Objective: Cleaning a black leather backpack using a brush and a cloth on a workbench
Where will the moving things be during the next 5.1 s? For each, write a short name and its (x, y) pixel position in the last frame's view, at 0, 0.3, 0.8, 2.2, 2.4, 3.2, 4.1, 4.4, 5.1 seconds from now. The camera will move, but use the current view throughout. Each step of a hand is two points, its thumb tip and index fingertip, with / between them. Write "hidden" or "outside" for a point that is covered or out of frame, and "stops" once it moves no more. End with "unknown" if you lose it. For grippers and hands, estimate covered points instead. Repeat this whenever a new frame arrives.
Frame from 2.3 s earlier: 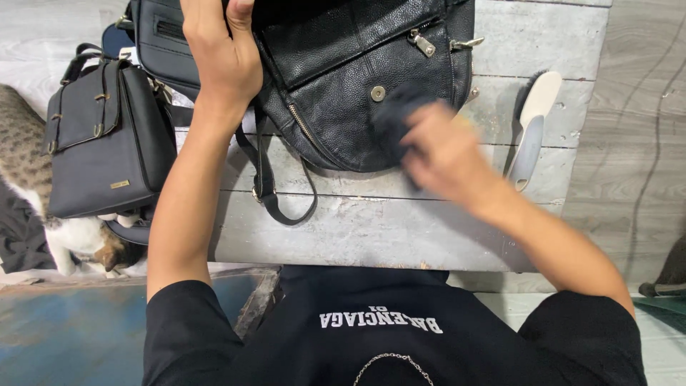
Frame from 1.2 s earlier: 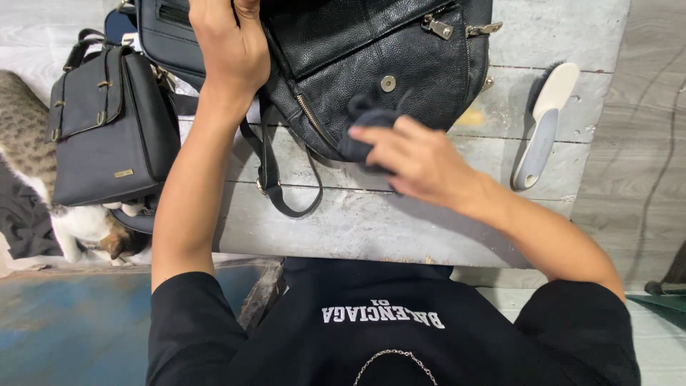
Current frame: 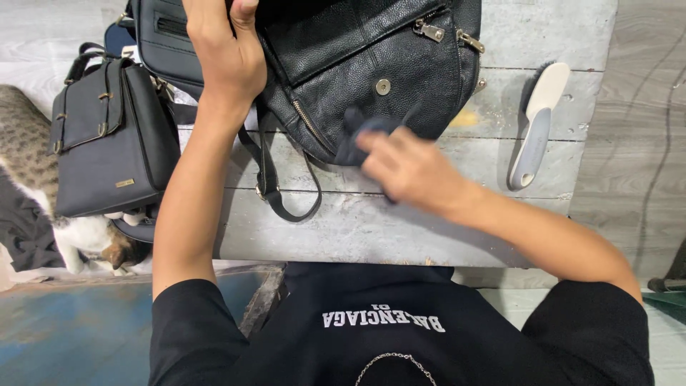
black leather backpack: (364, 61) (363, 59) (364, 58) (364, 78) (373, 93) (399, 99) (408, 100) stops
dark cloth: (364, 137) (394, 99) (377, 66) hidden (582, 11) stops
white and grey brush: (538, 121) (538, 121) (538, 121) (538, 121) (538, 121) (515, 75) (398, 138) (420, 96) (396, 144)
left hand: (240, 1)/(242, 10) outside/(241, 10) (242, 0)/outside (298, 107)/(331, 94) (321, 161)/(350, 145) (362, 178)/(364, 121) (349, 147)/(338, 63) (331, 152)/(331, 62) (318, 159)/(328, 61)
right hand: (379, 151)/(366, 151) (414, 119)/(401, 106) (400, 89)/(384, 76) unknown

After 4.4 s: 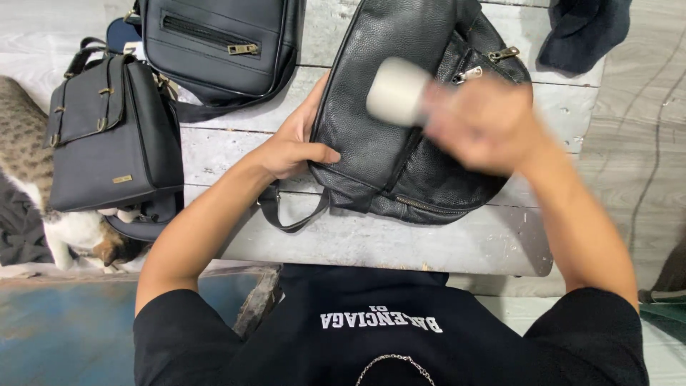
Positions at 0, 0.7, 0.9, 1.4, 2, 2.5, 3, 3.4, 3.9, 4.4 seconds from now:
white and grey brush: (429, 104) (404, 151) (460, 24) (420, 83) (374, 151) (380, 157) (379, 158) (389, 99) (394, 144) (387, 147)
left hand: (339, 156)/(341, 68) (325, 162)/(339, 67) (334, 165)/(337, 68) (340, 170)/(336, 68) (282, 104)/(345, 68) (288, 96)/(343, 65) (285, 90)/(344, 65) (284, 84)/(346, 61) stops
right hand: (433, 124)/(436, 108) (413, 161)/(397, 146) (447, 43)/(445, 10) unknown

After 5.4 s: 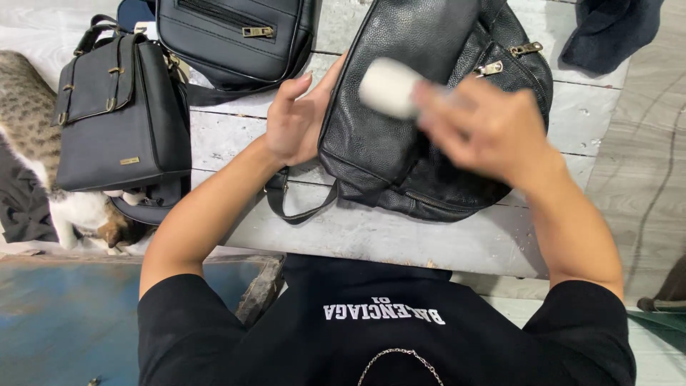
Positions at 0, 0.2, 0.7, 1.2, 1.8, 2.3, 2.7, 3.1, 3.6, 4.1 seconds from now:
white and grey brush: (423, 99) (408, 140) (419, 151) (439, 103) (505, 3) (487, 3) (472, 3) (457, 3) (395, 67) (370, 170)
left hand: (309, 76)/(365, 52) (307, 77)/(366, 53) (309, 79)/(366, 52) (310, 77)/(364, 52) (359, 136)/(361, 49) (357, 134)/(353, 47) (360, 135)/(362, 41) (331, 131)/(355, 49) (283, 48)/(366, 44) (280, 47)/(373, 45)
right hand: (422, 129)/(411, 108) (412, 162)/(399, 135) (429, 171)/(412, 150) (441, 124)/(436, 101) (483, 24)/outside unknown

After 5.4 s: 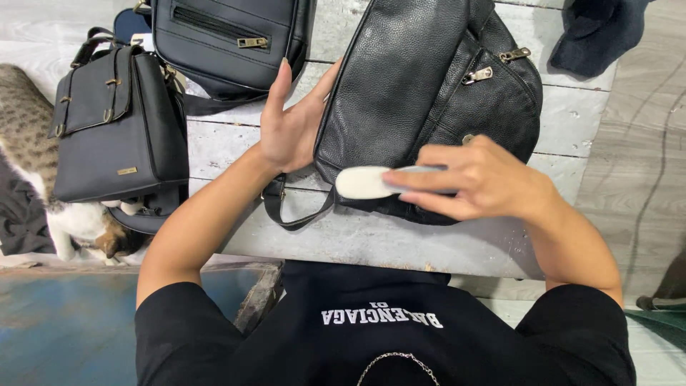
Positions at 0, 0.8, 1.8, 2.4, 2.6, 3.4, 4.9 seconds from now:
white and grey brush: (400, 180) (422, 159) (437, 103) (490, 17) (411, 109) (416, 23) (382, 139)
right hand: (410, 190)/(388, 170) (430, 170)/(417, 153) (443, 113)/(430, 90) (474, 28)/(472, 6) (422, 114)/(420, 103) (400, 61)/(384, 43) (388, 154)/(375, 129)

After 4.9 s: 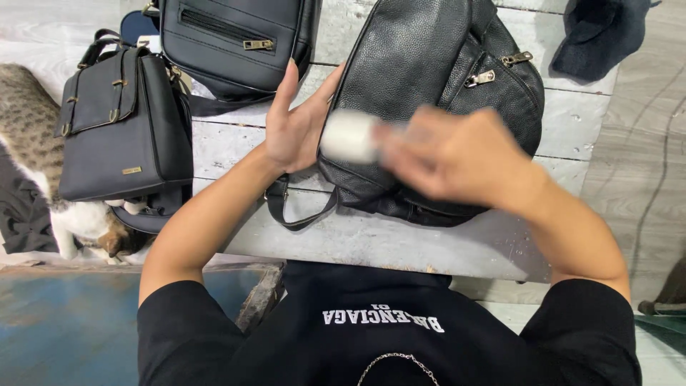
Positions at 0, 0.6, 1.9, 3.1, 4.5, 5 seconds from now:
white and grey brush: (386, 140) (435, 112) (469, 30) (482, 42) hidden hidden
left hand: (291, 63)/(369, 59) (294, 61)/(373, 58) (298, 63)/(371, 58) (303, 64)/(371, 61) (361, 137)/(361, 58) (326, 113)/(356, 60)
right hand: (392, 155)/(379, 130) (429, 142)/(419, 120) (460, 44)/(457, 17) (476, 46)/(478, 14) unknown

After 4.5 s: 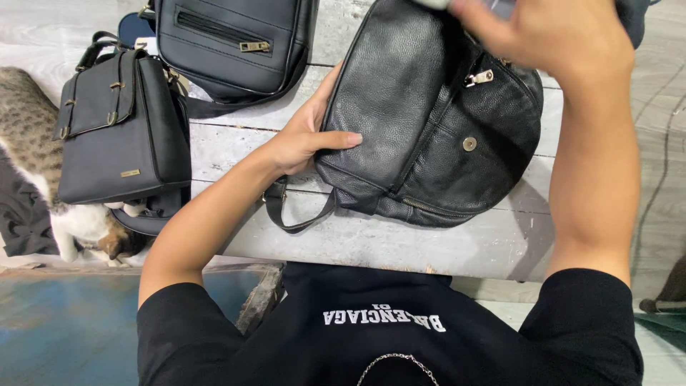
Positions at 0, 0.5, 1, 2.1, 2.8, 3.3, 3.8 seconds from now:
white and grey brush: hidden hidden (398, 44) (384, 150) (380, 144) (405, 180) (439, 201)
left hand: (360, 139)/(360, 59) (325, 115)/(354, 62) (358, 138)/(348, 62) (309, 89)/(357, 62) (309, 88)/(358, 64) (314, 84)/(360, 59) (320, 86)/(362, 61)

